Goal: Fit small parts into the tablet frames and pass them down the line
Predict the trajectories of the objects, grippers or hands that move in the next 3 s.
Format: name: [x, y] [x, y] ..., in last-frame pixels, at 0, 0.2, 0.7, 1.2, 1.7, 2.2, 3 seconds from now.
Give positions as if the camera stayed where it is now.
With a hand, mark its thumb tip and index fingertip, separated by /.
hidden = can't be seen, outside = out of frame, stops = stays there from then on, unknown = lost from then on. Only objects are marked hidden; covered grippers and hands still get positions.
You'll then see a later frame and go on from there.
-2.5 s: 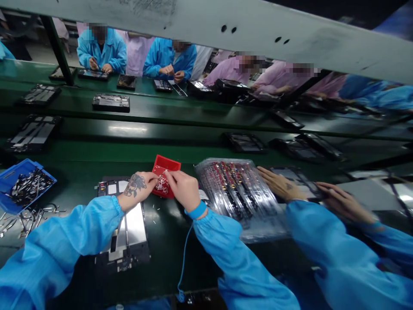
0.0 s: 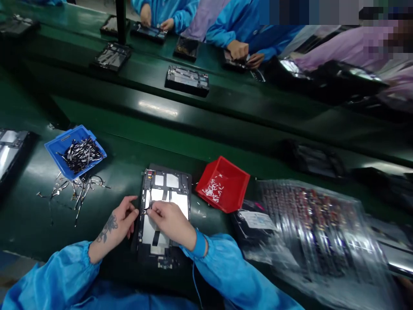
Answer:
left hand: [138, 208]/[137, 199] [139, 211]/[138, 199] [140, 212]/[139, 199] [141, 212]/[140, 200] [139, 213]/[148, 211] [139, 214]/[153, 208] [139, 213]/[152, 207]
right hand: [150, 210]/[157, 219] [150, 210]/[155, 218] [151, 209]/[153, 215] [147, 207]/[144, 209] [153, 199]/[154, 202] [152, 198]/[153, 200] [154, 189]/[159, 193]

